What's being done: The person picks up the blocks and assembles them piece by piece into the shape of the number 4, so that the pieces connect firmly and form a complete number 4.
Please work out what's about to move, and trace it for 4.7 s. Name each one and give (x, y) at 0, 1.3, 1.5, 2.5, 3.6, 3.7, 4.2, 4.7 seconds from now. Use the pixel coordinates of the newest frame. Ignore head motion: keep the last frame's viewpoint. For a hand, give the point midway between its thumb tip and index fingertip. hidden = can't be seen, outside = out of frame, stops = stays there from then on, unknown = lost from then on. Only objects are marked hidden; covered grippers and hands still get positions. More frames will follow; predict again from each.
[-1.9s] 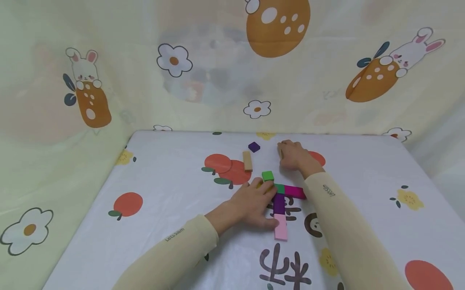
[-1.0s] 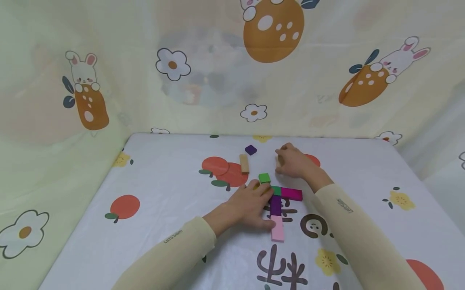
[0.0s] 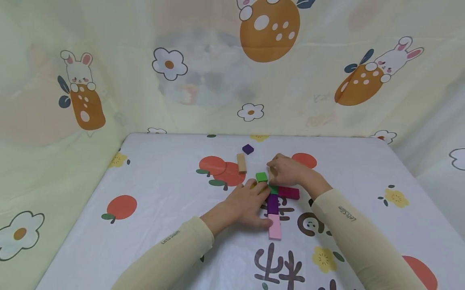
left hand: (279, 202) (279, 202) (279, 202) (275, 190) (270, 176) (271, 176) (268, 174) (261, 177)
right hand: (275, 172) (275, 172) (276, 174) (279, 192) (268, 211) stops

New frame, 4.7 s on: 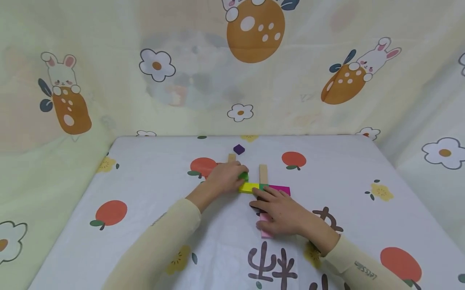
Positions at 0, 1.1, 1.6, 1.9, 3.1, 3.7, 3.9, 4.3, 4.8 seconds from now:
light green cube: (244, 176) (233, 185) (233, 184) stops
left hand: (253, 176) (241, 185) (242, 185) (242, 184) (250, 199) stops
right hand: (260, 212) (260, 213) (260, 212) (260, 212) (261, 212) (257, 192) (254, 182) (249, 168) (243, 161)

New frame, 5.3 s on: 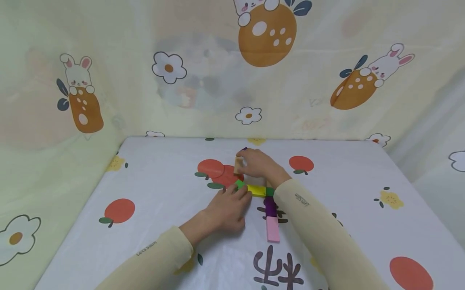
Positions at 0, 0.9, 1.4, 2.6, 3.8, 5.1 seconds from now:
long natural wood block: (239, 165) (238, 169) (242, 173) (244, 178) (245, 178) (249, 175)
right hand: (244, 163) (242, 165) (247, 167) (251, 173) (256, 170) (261, 154)

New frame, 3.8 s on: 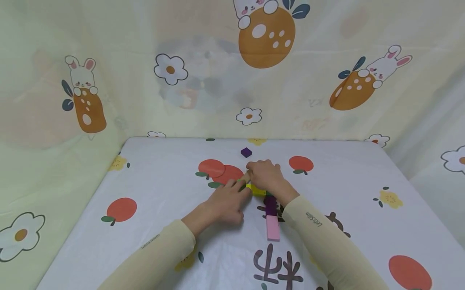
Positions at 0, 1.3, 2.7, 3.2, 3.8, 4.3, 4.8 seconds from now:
dark purple cube: (246, 152) (246, 152) (246, 151) (245, 152) (245, 152) (251, 148) (258, 154)
right hand: (256, 170) (261, 155) (254, 152) (253, 152) (253, 153) (258, 151) (266, 157)

